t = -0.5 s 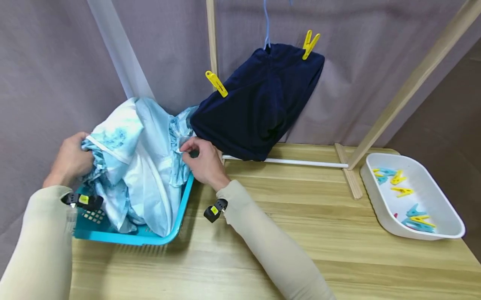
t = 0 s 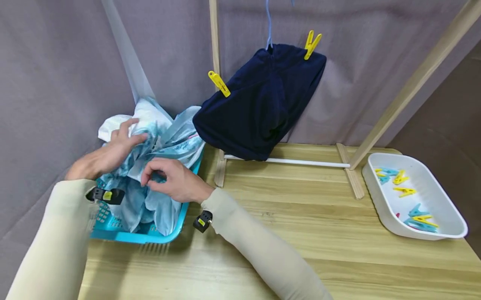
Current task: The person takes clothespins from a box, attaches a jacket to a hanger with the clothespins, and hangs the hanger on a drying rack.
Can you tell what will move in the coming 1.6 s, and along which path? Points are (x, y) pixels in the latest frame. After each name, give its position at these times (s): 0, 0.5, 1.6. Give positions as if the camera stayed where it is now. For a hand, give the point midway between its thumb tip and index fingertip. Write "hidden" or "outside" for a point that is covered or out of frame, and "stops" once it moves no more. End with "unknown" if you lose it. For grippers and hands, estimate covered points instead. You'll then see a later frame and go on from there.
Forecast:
left hand: (152, 131) (144, 156) unknown

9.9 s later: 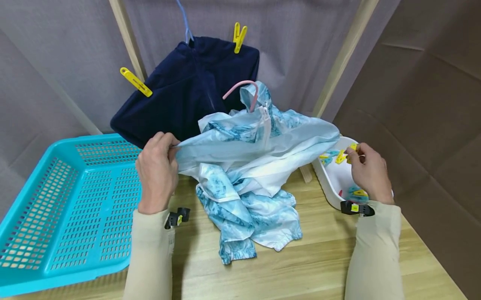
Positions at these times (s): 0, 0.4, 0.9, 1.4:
yellow clothespin: (351, 150) (347, 131) (323, 125) hidden
right hand: (355, 151) (353, 126) (332, 121) unknown

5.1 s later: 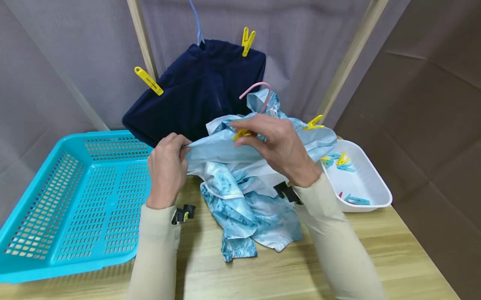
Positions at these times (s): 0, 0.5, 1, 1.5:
pink hanger: (264, 109) (267, 105) (268, 111) (269, 120)
yellow clothespin: (314, 123) (318, 121) (318, 127) (322, 138)
yellow clothespin: (241, 134) (220, 128) stops
right hand: (243, 137) (220, 132) (329, 127) (324, 147)

